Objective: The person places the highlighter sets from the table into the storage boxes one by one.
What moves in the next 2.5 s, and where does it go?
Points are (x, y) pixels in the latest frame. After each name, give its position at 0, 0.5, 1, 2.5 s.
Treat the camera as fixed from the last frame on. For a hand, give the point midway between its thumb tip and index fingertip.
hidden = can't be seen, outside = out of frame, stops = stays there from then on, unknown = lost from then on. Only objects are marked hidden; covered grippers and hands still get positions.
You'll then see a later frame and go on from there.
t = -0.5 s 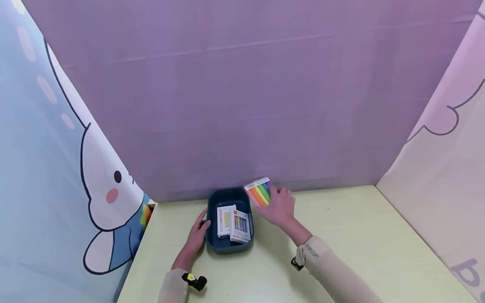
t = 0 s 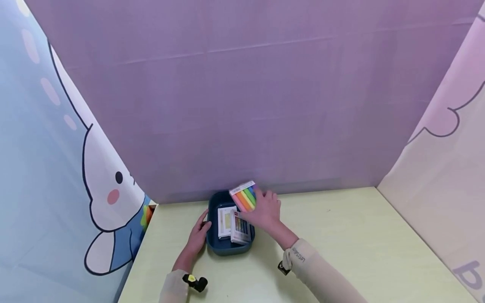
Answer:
rainbow highlighter set: (245, 198) (229, 201) (224, 206) (223, 224)
right hand: (245, 199) (230, 203) (226, 207) (245, 217)

